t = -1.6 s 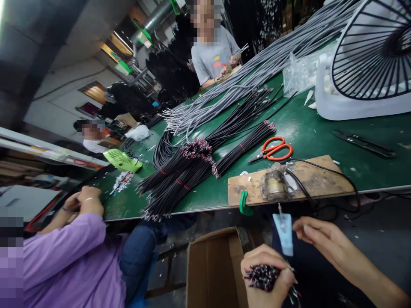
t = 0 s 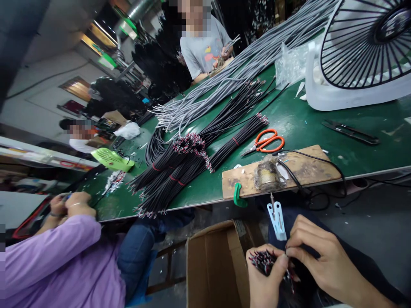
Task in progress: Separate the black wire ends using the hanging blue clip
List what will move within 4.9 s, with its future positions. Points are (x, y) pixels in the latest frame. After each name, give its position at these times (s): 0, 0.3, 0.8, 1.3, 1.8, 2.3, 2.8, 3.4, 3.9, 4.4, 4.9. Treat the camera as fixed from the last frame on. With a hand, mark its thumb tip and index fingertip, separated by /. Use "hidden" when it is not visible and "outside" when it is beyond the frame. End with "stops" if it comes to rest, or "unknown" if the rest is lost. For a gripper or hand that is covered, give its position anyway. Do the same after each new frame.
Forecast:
bundle of black wires: (266, 263) (265, 262) (259, 255) (259, 261) (266, 263) (268, 264) (267, 260) (271, 259) (264, 263) (256, 257) (257, 261)
left hand: (281, 255)/(280, 260) (291, 260)/(285, 258) (281, 249)/(276, 246) (282, 253)/(281, 259) (284, 254)/(279, 261) (288, 255)/(281, 265) (282, 250)/(275, 256) (287, 247)/(284, 259) (291, 261)/(289, 260) (282, 247)/(279, 249) (282, 251)/(282, 253)
right hand: (287, 243)/(295, 261) (285, 244)/(291, 255) (272, 205)/(274, 225) (287, 218)/(285, 225) (284, 242)/(286, 256) (289, 242)/(286, 248) (295, 253)/(292, 255) (283, 246)/(285, 253) (287, 244)/(292, 252) (274, 208)/(271, 224) (289, 213)/(280, 219)

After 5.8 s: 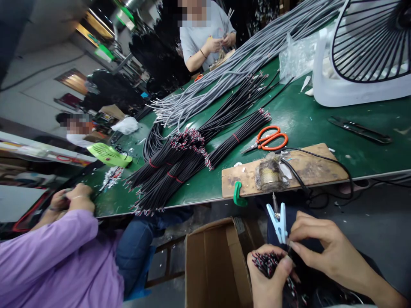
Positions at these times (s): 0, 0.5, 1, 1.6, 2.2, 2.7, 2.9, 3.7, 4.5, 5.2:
bundle of black wires: (268, 264) (269, 264) (268, 259) (259, 264) (259, 261) (269, 258) (266, 262) (270, 263) (262, 267) (260, 258)
left hand: (286, 258)/(280, 258) (290, 258)/(281, 258) (285, 252)/(279, 253) (289, 261)/(284, 258) (286, 254)/(283, 257) (287, 251)/(278, 251) (284, 252)/(276, 254) (291, 256)/(286, 262) (294, 266)/(286, 262) (285, 250)/(281, 249)
right hand: (288, 241)/(291, 253) (291, 243)/(293, 256) (288, 240)/(296, 257) (276, 207)/(268, 223) (285, 216)/(281, 224) (281, 240)/(282, 249) (283, 237)/(286, 247) (285, 247)/(290, 258) (284, 221)/(285, 234) (286, 203)/(276, 222)

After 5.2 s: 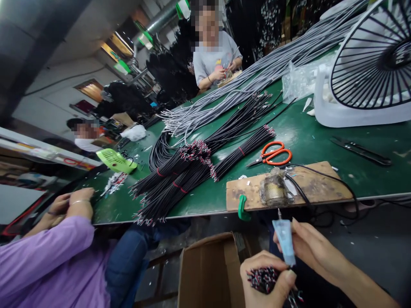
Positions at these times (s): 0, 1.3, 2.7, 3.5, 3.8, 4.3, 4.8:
bundle of black wires: (265, 280) (272, 290) (273, 289) (264, 283) (266, 285) (272, 292) (261, 292)
left hand: (291, 271)/(286, 270) (290, 277)/(282, 287) (294, 279)/(289, 288) (291, 273)/(285, 274) (293, 275)/(289, 273) (295, 284)/(290, 284) (291, 282)/(290, 280)
right hand: (291, 220)/(281, 240) (291, 269)/(295, 283) (289, 271)/(290, 276) (280, 225)/(276, 243) (291, 219)/(280, 239) (294, 267)/(300, 281) (284, 222)/(269, 236)

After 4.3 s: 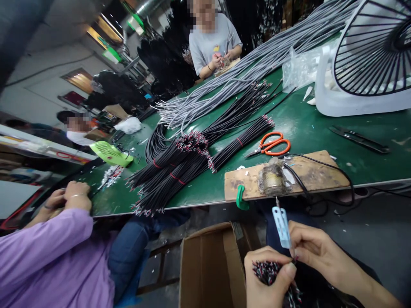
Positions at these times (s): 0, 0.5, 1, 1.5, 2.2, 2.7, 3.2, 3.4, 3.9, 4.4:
bundle of black wires: (269, 273) (258, 273) (263, 265) (274, 266) (271, 276) (269, 272) (266, 271) (266, 269) (258, 270) (259, 261)
left hand: (291, 266)/(286, 266) (288, 263)/(286, 262) (287, 256)/(287, 257) (290, 265)/(279, 254) (289, 267)/(278, 272) (287, 265)/(278, 265) (288, 274)/(283, 268) (290, 272)/(286, 266) (287, 259)/(284, 260) (280, 252)/(279, 255)
right hand: (290, 251)/(296, 263) (282, 208)/(267, 222) (291, 206)/(280, 228) (298, 266)/(293, 272) (290, 260)/(290, 269) (290, 253)/(297, 268) (288, 254)/(288, 268) (290, 258)/(290, 271) (281, 209)/(269, 222) (289, 206)/(279, 225)

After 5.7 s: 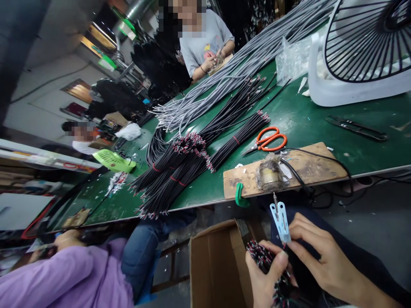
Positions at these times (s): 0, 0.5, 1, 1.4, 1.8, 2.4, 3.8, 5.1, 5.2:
bundle of black wires: (264, 258) (261, 257) (261, 255) (264, 261) (261, 255) (268, 258) (268, 257) (274, 257) (278, 257)
left hand: (284, 252)/(279, 261) (280, 254)/(277, 258) (277, 251)/(275, 255) (289, 263)/(282, 258) (289, 248)/(283, 250) (283, 253)/(282, 260) (286, 256)/(276, 254) (291, 251)/(280, 254) (294, 252)/(278, 249)
right hand: (289, 245)/(286, 253) (284, 248)/(283, 258) (281, 248)/(281, 251) (284, 226)/(284, 236) (280, 205)/(275, 219) (286, 231)/(288, 240) (283, 244)/(287, 254) (285, 242)/(289, 249) (282, 244)/(287, 254)

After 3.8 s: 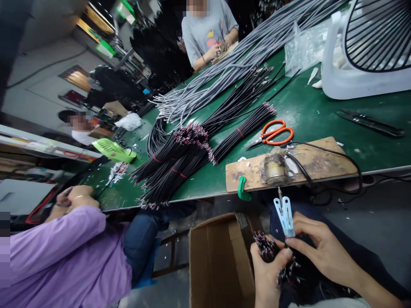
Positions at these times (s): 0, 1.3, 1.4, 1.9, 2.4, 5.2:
bundle of black wires: (268, 250) (275, 250) (279, 250) (269, 252) (271, 255) (276, 254)
left hand: (286, 250)/(276, 247) (292, 245)/(281, 247) (295, 246)/(279, 243) (286, 245)/(282, 251) (292, 252)/(285, 251) unknown
right hand: (284, 238)/(287, 248) (287, 236)/(291, 243) (284, 238)/(289, 248) (295, 235)/(293, 243) (292, 236)/(290, 249) (289, 243)/(289, 251)

